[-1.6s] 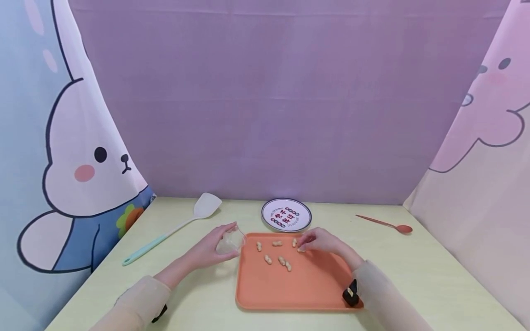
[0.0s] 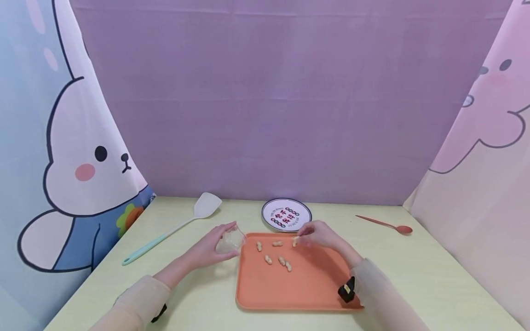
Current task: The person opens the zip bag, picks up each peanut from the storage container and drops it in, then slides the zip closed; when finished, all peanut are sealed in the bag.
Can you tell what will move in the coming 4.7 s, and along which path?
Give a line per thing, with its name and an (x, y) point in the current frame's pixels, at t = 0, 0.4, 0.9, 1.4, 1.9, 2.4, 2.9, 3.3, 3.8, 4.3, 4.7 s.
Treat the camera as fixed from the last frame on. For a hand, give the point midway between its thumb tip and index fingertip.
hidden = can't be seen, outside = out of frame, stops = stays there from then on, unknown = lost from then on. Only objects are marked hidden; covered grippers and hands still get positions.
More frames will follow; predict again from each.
peanut in shell: (296, 238) (278, 234) (254, 233) (236, 236) hidden hidden hidden hidden hidden hidden hidden
right hand: (296, 239) (278, 235) (254, 233) (237, 235) (241, 234) (267, 230) (288, 235) (293, 241) (294, 245) (292, 246) (289, 241)

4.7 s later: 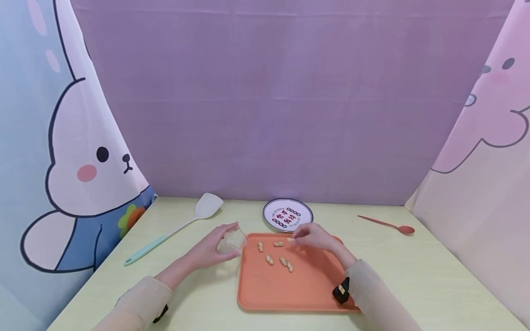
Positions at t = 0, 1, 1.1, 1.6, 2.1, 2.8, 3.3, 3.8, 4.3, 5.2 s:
peanut in shell: (290, 239) (246, 232) (240, 233) hidden hidden hidden hidden hidden hidden hidden
peanut in shell: (278, 245) (278, 245) (278, 245) (278, 245) (278, 245) (278, 245) (278, 244) (277, 247) (276, 244) (262, 234)
right hand: (290, 241) (246, 234) (242, 235) (237, 237) (249, 234) (275, 238) (276, 244) (277, 249) (277, 246) (263, 233)

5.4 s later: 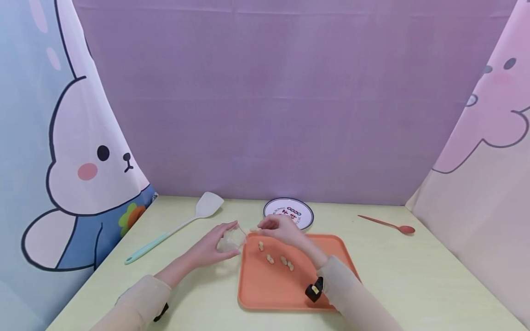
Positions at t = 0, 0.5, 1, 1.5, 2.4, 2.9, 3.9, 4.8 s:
peanut in shell: (254, 231) (239, 233) hidden hidden hidden hidden hidden hidden
peanut in shell: (291, 266) (291, 266) (291, 266) (291, 266) (291, 266) (288, 265) (289, 265) (281, 249)
right hand: (256, 231) (241, 234) (241, 235) (253, 235) (284, 254) (288, 267) (288, 268) (278, 251)

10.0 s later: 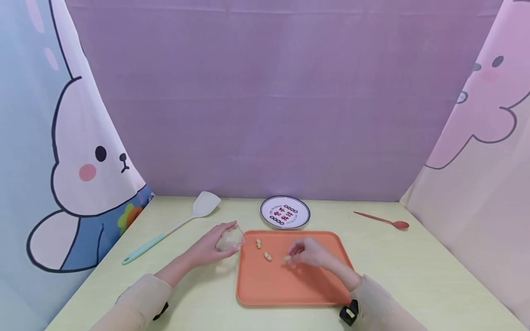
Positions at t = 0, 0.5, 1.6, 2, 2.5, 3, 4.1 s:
peanut in shell: (287, 258) (275, 245) (236, 234) hidden hidden hidden hidden
peanut in shell: (267, 257) (267, 257) (267, 257) (267, 257) (267, 257) (267, 257) (270, 269)
right hand: (286, 260) (274, 248) (238, 235) (237, 235) (245, 234) (260, 240) (268, 271)

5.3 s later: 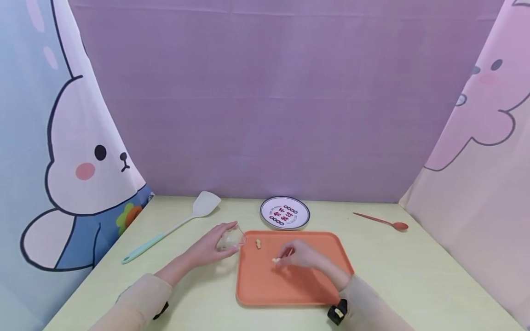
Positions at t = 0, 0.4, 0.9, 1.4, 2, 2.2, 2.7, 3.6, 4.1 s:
peanut in shell: (276, 260) (270, 248) (252, 237) (237, 237) hidden hidden hidden hidden hidden
right hand: (276, 264) (269, 251) (253, 239) (238, 237) (237, 236) (239, 233) (249, 229) (255, 242) (259, 249)

